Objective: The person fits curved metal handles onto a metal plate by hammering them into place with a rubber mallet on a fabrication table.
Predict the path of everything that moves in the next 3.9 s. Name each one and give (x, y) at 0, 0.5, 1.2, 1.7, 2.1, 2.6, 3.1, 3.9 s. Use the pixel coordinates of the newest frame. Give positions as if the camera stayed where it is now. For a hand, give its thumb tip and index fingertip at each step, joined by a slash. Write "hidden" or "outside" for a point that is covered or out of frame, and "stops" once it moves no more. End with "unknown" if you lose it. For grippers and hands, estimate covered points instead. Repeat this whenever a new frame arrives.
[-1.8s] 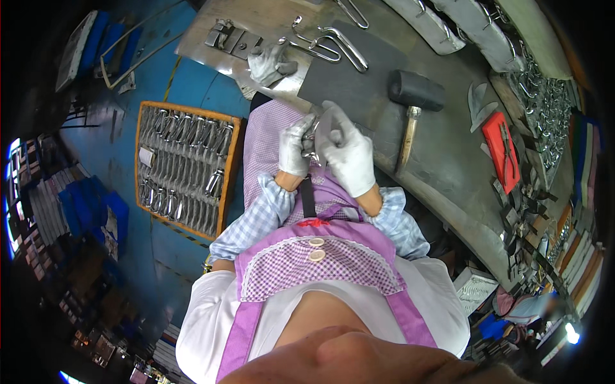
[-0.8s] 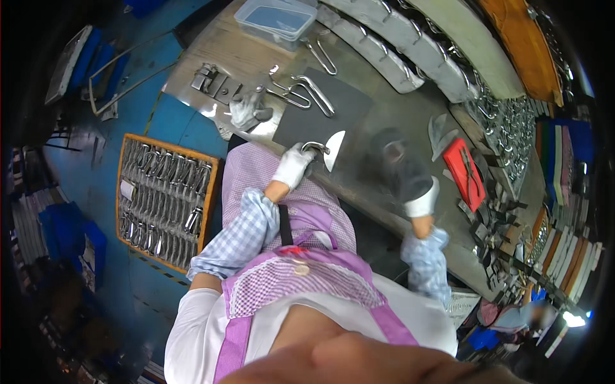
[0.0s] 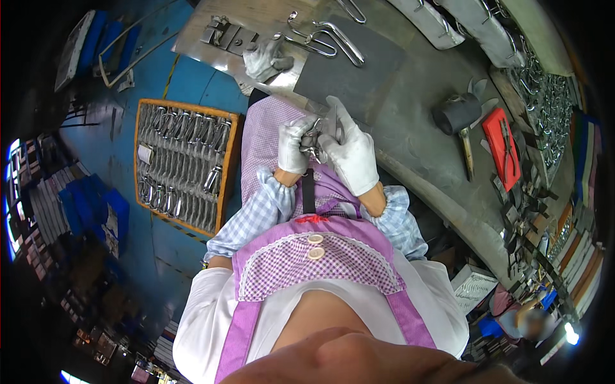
black rubber mallet: (460, 123) (460, 123) (460, 122) (470, 87) (442, 109) stops
half-moon metal plate: (330, 125) (324, 128) (365, 106) (365, 106) (365, 106) (377, 109) (324, 130) (366, 111)
curved metal handle: (312, 141) (309, 143) (338, 115) (338, 106) (339, 112) (327, 135) (312, 145) (331, 109)
left hand: (312, 124)/(320, 127) (306, 124)/(314, 132) (343, 104)/(352, 118) (342, 106)/(335, 126) (347, 114)/(345, 135) (319, 112)/(335, 124) (305, 120)/(316, 122) (336, 96)/(350, 110)
right hand: (329, 138)/(334, 101) (322, 146)/(325, 107) (458, 133)/(471, 127) (406, 135)/(397, 121) (443, 126)/(452, 123) (369, 115)/(384, 102) (325, 143)/(327, 107) (435, 124)/(453, 119)

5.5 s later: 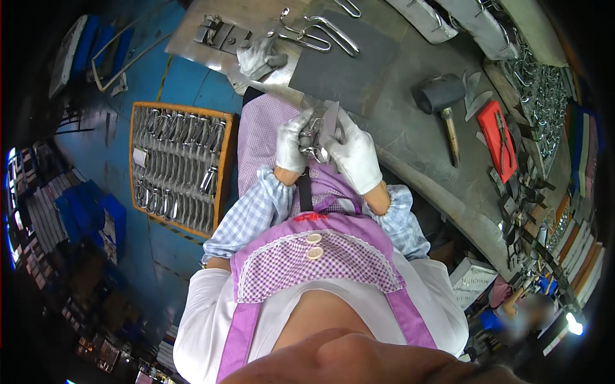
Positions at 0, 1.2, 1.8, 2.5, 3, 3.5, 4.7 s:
half-moon metal plate: (328, 125) (379, 87) (376, 88) (374, 89) (372, 89) (320, 119) (362, 86)
curved metal handle: (311, 140) (197, 165) hidden hidden hidden hidden hidden
curved metal handle: (336, 33) (336, 33) (336, 33) (331, 39) (313, 117) (307, 135) (193, 166)
left hand: (304, 112)/(317, 115) (204, 164)/(198, 166) (210, 169)/(207, 171) (322, 54)/(322, 53) (305, 93)/(318, 113) (305, 115)/(314, 118) (195, 166)/(191, 165)
right hand: (324, 141)/(333, 111) (381, 89)/(384, 75) (378, 90)/(381, 76) (337, 63)/(343, 53) (360, 98)/(373, 83) (320, 132)/(321, 98) (372, 92)/(373, 76)

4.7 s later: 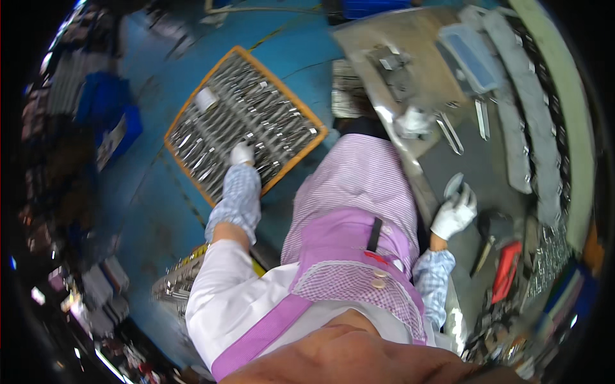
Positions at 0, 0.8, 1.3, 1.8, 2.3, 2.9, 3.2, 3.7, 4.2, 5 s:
black rubber mallet: (492, 233) (492, 233) (492, 233) (492, 233) (492, 233) (538, 265) (490, 245) (505, 239) stops
half-moon metal plate: (453, 187) (448, 183) (445, 181) (428, 197) (455, 198) (455, 198) (455, 198) (454, 202) (439, 208) (455, 207)
curved metal handle: (449, 132) (450, 135) (419, 175) (407, 198) (431, 184) (430, 169) (434, 185) (418, 200) (409, 209) (430, 183)
left hand: (252, 145)/(248, 142) (433, 157)/(434, 145) (421, 163)/(421, 166) (409, 181)/(414, 185) (447, 178)/(440, 177) (424, 169)/(421, 169) (432, 186)/(429, 181) (421, 180)/(422, 193) (416, 189)/(417, 194) (428, 190)/(423, 169)
right hand: (456, 196)/(465, 186) (451, 139)/(457, 129) (437, 192)/(455, 180) (426, 206)/(441, 184) (457, 206)/(471, 194) (492, 249)/(495, 227) (481, 249)/(483, 249) (446, 202)/(462, 194) (429, 217)/(447, 193) (470, 230)/(487, 229)

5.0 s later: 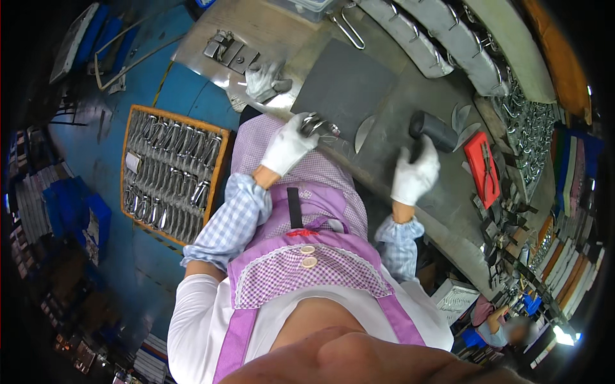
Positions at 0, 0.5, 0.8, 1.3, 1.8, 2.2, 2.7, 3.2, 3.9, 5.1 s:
black rubber mallet: (430, 137) (411, 128) (438, 130) (435, 136) stops
half-moon metal plate: (363, 133) (363, 133) (363, 133) (342, 146) (319, 149) (345, 121) (358, 112) (351, 112) (347, 115) (348, 106)
curved metal handle: (318, 127) (325, 114) (326, 126) (316, 155) (303, 165) (287, 158) (178, 192) hidden hidden hidden
curved metal handle: (349, 30) (349, 30) (349, 30) (349, 30) (349, 30) (349, 30) (349, 30) (349, 30) (344, 25) (302, 134)
left hand: (321, 134)/(310, 117) (319, 120)/(305, 136) (325, 140)/(322, 129) (307, 135)/(319, 138) (302, 144)/(309, 151) (288, 142)/(296, 146) (180, 194)/(178, 191) (188, 200)/(187, 194) (301, 129)/(310, 118) (292, 108)/(307, 118)
right hand: (405, 149)/(424, 137) (372, 145)/(381, 131) (435, 145)/(445, 140) (337, 152)/(348, 127) (318, 164)/(321, 129) (343, 131)/(351, 101) (376, 112)/(381, 98) (370, 114)/(375, 105) (356, 37)/(360, 33) (347, 114)/(366, 97)

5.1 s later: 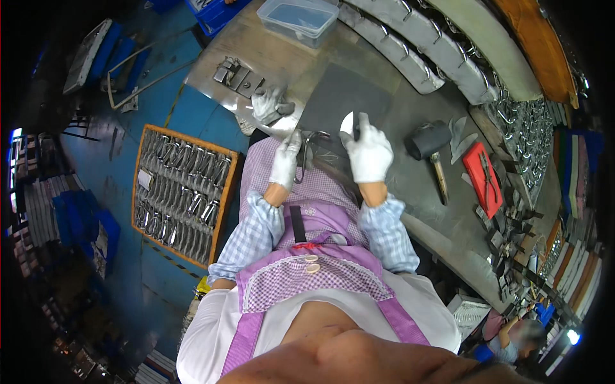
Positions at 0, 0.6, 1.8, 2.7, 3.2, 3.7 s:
black rubber mallet: (431, 149) (431, 149) (415, 165) (419, 154) (419, 154) (425, 154)
half-moon metal plate: (348, 126) (320, 158) (359, 137) (324, 162) (355, 154) (355, 156)
curved metal handle: (305, 154) (305, 173) (350, 148) (311, 182) (319, 149) (314, 139)
left hand: (295, 129)/(310, 139) (303, 156)/(311, 160) (350, 152)/(344, 151) (308, 163)/(317, 170) (328, 135)/(334, 141) (314, 117)/(334, 139)
right hand: (346, 134)/(363, 117) (319, 172)/(325, 143) (431, 179)/(433, 177) (325, 177)/(326, 143) (357, 159)/(370, 133) (419, 163)/(430, 161)

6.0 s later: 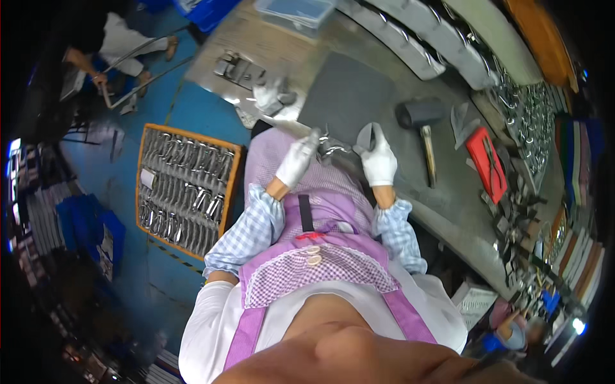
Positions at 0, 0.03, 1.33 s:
half-moon metal plate: (364, 137) (365, 139) (330, 152)
curved metal handle: (327, 147) (325, 149) (318, 168)
right hand: (356, 148)/(375, 126) (357, 149)/(376, 126) (327, 166)/(329, 135)

